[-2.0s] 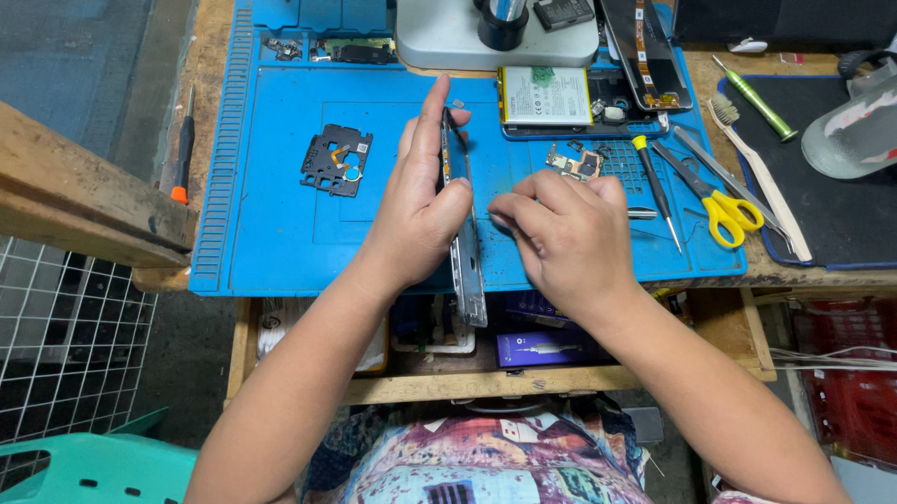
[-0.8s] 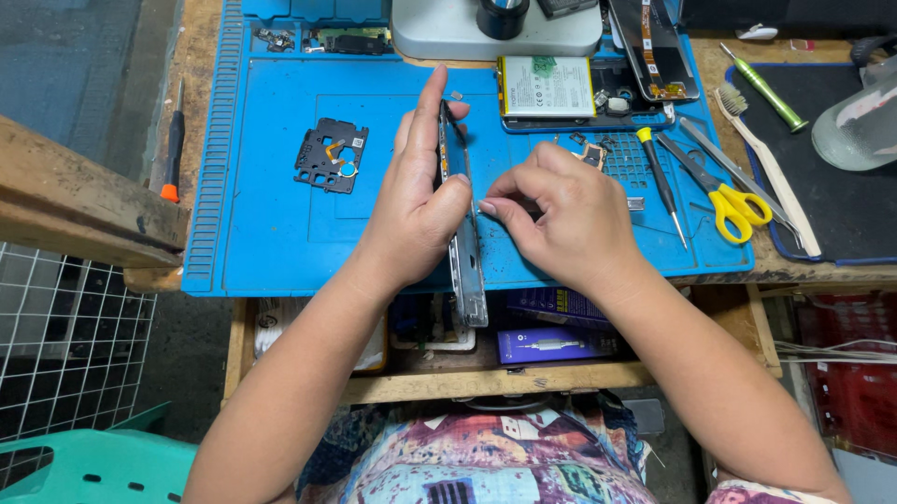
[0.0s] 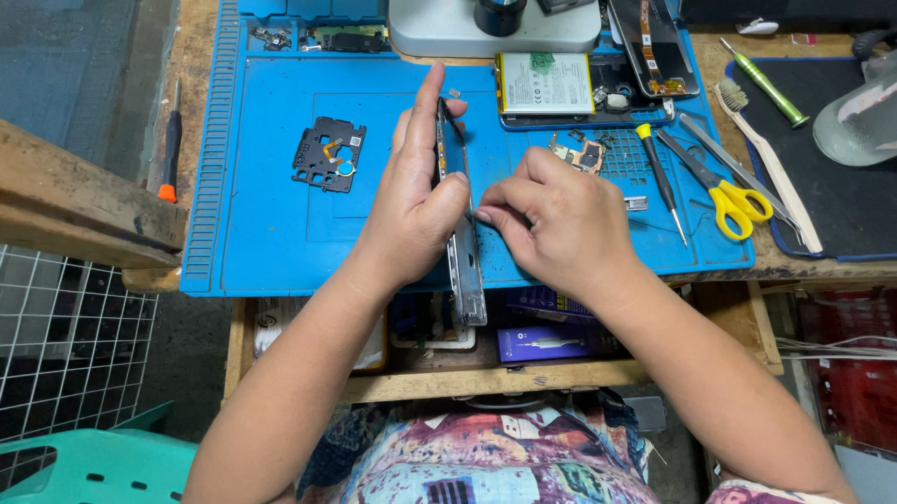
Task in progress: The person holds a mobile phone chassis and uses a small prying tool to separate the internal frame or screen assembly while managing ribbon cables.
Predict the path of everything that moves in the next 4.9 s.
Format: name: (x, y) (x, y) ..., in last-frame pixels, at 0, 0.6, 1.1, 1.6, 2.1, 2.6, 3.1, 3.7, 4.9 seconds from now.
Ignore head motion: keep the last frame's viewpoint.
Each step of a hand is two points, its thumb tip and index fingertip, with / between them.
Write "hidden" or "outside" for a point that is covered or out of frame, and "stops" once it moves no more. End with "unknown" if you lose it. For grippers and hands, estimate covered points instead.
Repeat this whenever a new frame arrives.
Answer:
slim metal prying blade: (559, 209) (558, 207) (557, 208) (554, 214) (554, 216) (559, 239) (562, 251) (572, 250) (568, 236)
right hand: (478, 212)/(488, 204) (478, 204)/(488, 201) (493, 205)/(492, 195) (489, 216)/(490, 205) (487, 222)/(488, 210) (500, 251)/(494, 242) (505, 270)/(495, 258) (507, 258)/(500, 238) (513, 252)/(489, 226)

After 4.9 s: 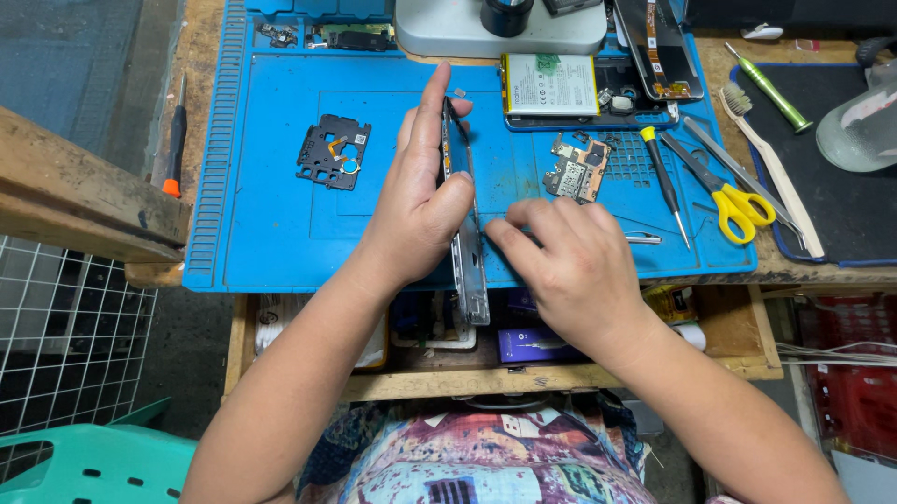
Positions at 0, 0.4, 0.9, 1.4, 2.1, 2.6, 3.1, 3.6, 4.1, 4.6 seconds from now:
slim metal prying blade: (572, 235) (576, 263) (568, 239) (571, 244) (573, 253) (571, 245) (574, 249) (578, 273) (587, 237) (574, 227)
right hand: (516, 250)/(493, 224) (515, 290)/(497, 257) (529, 253)/(487, 224) (520, 255)/(491, 233) (519, 267)/(491, 242) (513, 258)/(493, 237) (517, 265)/(493, 240) (520, 289)/(497, 266) (534, 259)/(508, 246) (509, 242)/(491, 232)

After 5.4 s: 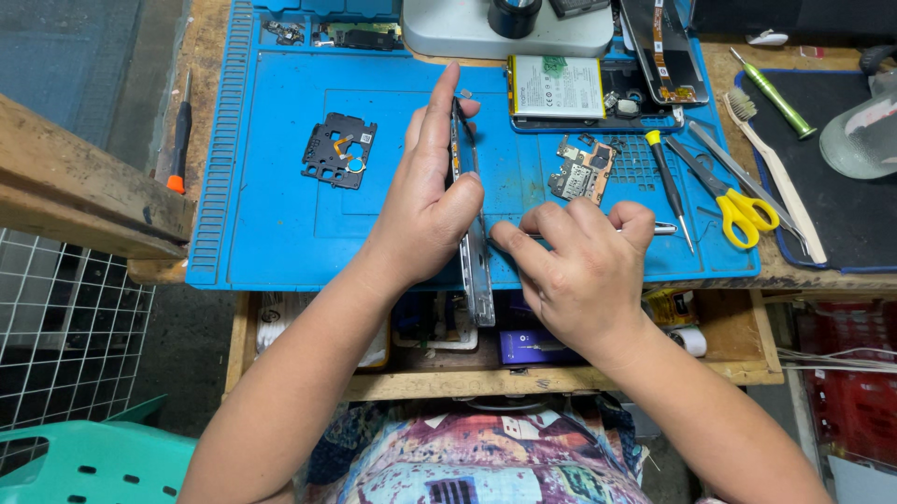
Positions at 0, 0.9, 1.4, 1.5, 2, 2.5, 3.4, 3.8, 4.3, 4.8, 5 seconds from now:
mobile phone chassis: (469, 211) (469, 211) (468, 213) (466, 213) (467, 213) (461, 200) (454, 167) stops
slim metal prying blade: (580, 231) (586, 270) (593, 252) (581, 251) (581, 252) (602, 266) (567, 262) (568, 256) stops
left hand: (469, 183)/(448, 71) (467, 182)/(447, 74) (464, 184)/(447, 67) (465, 183)/(444, 65) (465, 183)/(444, 73) (469, 193)/(411, 50) (485, 195)/(466, 116) (482, 200)/(477, 114) (482, 206)/(480, 121) stops
right hand: (521, 246)/(497, 231) (521, 279)/(499, 266) (521, 266)/(508, 259) (513, 263)/(500, 256) (518, 266)/(498, 251) (556, 281)/(515, 260) (514, 257)/(497, 240) (504, 257)/(493, 241) (509, 251)/(495, 231) stops

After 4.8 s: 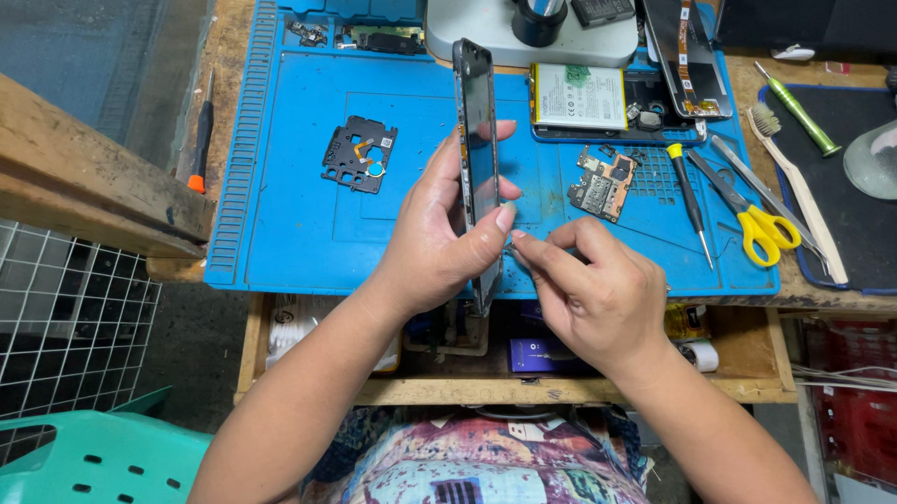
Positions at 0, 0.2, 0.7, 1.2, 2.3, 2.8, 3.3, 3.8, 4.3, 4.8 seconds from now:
slim metal prying blade: (587, 265) (587, 265) (593, 280) (590, 270) (593, 269) (591, 266) (591, 287) (626, 262) (630, 255) (621, 240)
left hand: (510, 215)/(505, 125) (508, 216)/(505, 128) (508, 219)/(501, 121) (507, 212)/(504, 124) (509, 212)/(506, 122) (507, 216)/(504, 127) (507, 215)/(501, 123) (507, 217)/(501, 123) (516, 217)/(499, 127) (501, 191)/(501, 124)
right hand: (529, 258)/(516, 241) (530, 260)/(515, 239) (533, 280)/(510, 256) (534, 271)/(510, 248) (537, 275)/(510, 248) (558, 278)/(520, 240) (549, 295)/(517, 268) (606, 275)/(575, 228) (625, 265)/(618, 235) (583, 254)/(529, 217)

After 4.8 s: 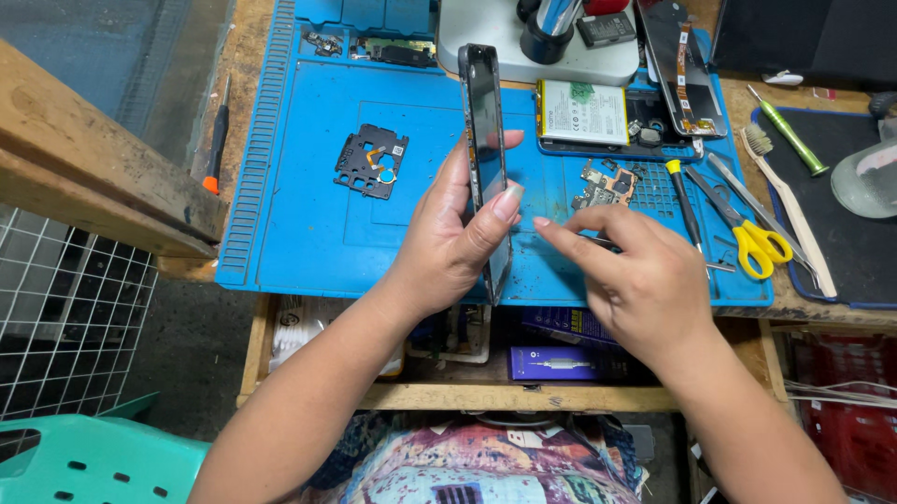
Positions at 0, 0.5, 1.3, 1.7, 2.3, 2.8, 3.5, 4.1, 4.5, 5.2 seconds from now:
slim metal prying blade: (628, 248) (621, 245) (626, 257) (621, 259) (627, 271) (619, 267) (629, 257) (629, 260) (625, 256) (626, 263)
left hand: (516, 197)/(515, 134) (513, 193)/(514, 134) (516, 194)/(513, 135) (517, 193)/(514, 136) (519, 190)/(510, 134) (523, 196)/(514, 131) (527, 199)/(516, 133) (527, 201)/(521, 130) (526, 199)/(520, 130) (524, 213)/(516, 139)
right hand: (590, 261)/(540, 224) (570, 254)/(528, 232) (569, 263)/(533, 231) (553, 254)/(527, 231) (543, 262)/(524, 236) (553, 257)/(527, 232) (532, 243)/(529, 236) (530, 240)/(528, 233) (530, 235)/(534, 234) (531, 250)/(525, 240)

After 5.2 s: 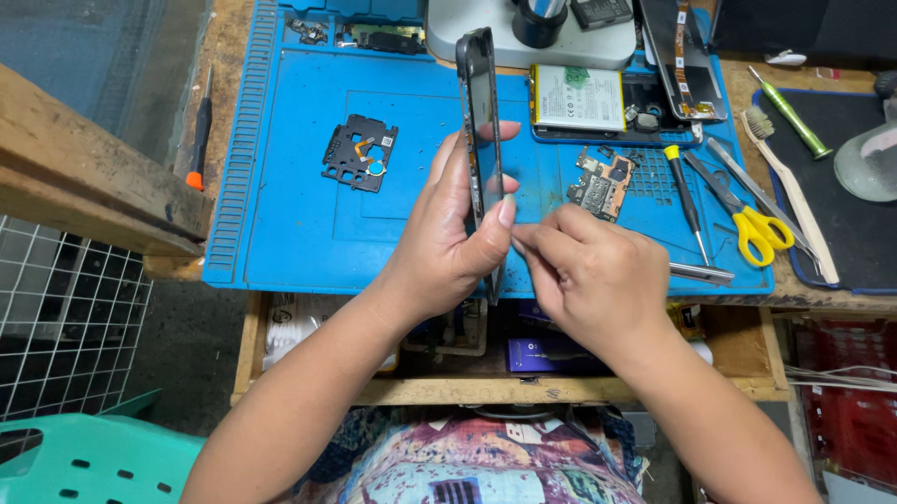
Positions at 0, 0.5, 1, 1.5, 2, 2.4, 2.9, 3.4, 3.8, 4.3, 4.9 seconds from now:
slim metal prying blade: (621, 258) (610, 246) (610, 250) (614, 257) (614, 256) (613, 262) (614, 264) (611, 257) (606, 225) (610, 244) (605, 227)
left hand: (515, 210)/(506, 132) (510, 189)/(503, 127) (513, 191)/(504, 125) (512, 190)/(505, 123) (508, 187)/(504, 127) (507, 192)/(505, 128) (507, 191)/(504, 129) (506, 190)/(503, 128) (511, 190)/(502, 129) (510, 183)/(503, 126) (507, 197)/(504, 127)
right hand: (524, 246)/(518, 236) (548, 248)/(518, 218) (541, 241)/(517, 208) (531, 235)/(512, 207) (532, 236)/(515, 211) (532, 239)/(513, 212) (530, 242)/(512, 222) (534, 242)/(515, 212) (528, 201)/(515, 175) (528, 220)/(511, 191) (529, 203)/(515, 175)

